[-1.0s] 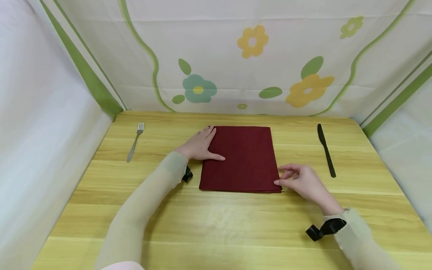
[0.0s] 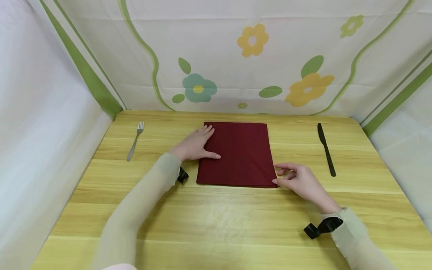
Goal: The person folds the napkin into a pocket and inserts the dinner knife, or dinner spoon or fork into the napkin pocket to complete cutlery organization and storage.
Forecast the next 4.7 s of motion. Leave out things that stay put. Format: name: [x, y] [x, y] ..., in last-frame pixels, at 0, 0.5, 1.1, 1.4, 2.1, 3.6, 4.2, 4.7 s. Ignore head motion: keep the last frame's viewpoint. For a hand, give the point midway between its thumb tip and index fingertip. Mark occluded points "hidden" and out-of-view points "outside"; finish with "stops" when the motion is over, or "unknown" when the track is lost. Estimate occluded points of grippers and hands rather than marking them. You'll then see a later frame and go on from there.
dark red cloth napkin: [237, 154] [237, 154] [237, 154] [237, 154] [237, 153] [237, 147] [237, 146] [233, 145]
left hand: [218, 143] [243, 164] [243, 180] [230, 182] [203, 181] [208, 153] [205, 159] [200, 151]
right hand: [275, 174] [277, 176] [271, 179] [270, 184] [270, 184] [270, 164] [270, 160] [271, 166]

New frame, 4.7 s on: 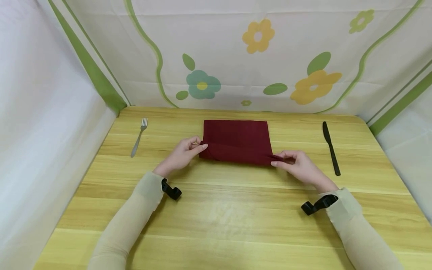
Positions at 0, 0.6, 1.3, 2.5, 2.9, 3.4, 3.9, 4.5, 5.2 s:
left hand: [204, 149] [202, 148] [203, 148] [200, 146] [201, 144] [202, 142] [202, 142] [222, 169] [223, 172]
right hand: [275, 164] [272, 150] [268, 149] [265, 151] [265, 149] [264, 145] [259, 154] [258, 149] [250, 167]

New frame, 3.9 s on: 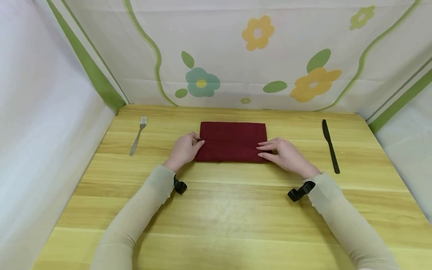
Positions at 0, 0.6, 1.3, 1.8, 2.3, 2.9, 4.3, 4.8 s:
left hand: [201, 140] [221, 167] [223, 171] [215, 160] [198, 139] [204, 134] [208, 135] [206, 121]
right hand: [259, 153] [258, 148] [249, 165] [259, 160] [261, 159] [261, 160] [265, 140] [265, 122]

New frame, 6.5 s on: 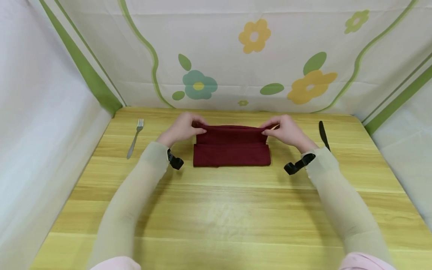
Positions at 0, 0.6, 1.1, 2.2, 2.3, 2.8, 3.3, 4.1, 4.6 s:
dark red cloth napkin: [232, 146] [233, 154] stops
left hand: [207, 128] [207, 151] [203, 162] [199, 154] [197, 153] [200, 155] stops
right hand: [262, 130] [266, 149] [264, 164] [209, 155] [210, 152] [214, 147] [213, 148] [210, 156] [205, 152]

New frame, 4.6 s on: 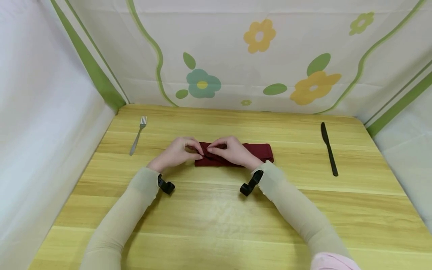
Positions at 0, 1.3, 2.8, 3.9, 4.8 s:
left hand: [202, 157] [203, 157] [210, 164] [204, 147] [205, 153]
right hand: [207, 151] [208, 157] [265, 169] [263, 155] [266, 156]

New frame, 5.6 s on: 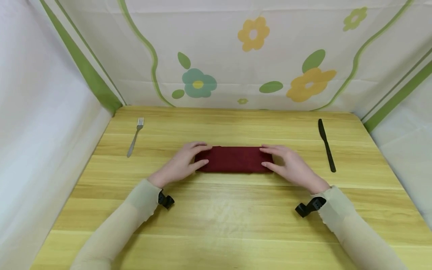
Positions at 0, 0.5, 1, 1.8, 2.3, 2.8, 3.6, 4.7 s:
left hand: [210, 158] [211, 161] [232, 197] [241, 195] [246, 191] [243, 186] unknown
right hand: [262, 159] [260, 157] [256, 136] [243, 146] [240, 141] [276, 132] [333, 140] [321, 151]

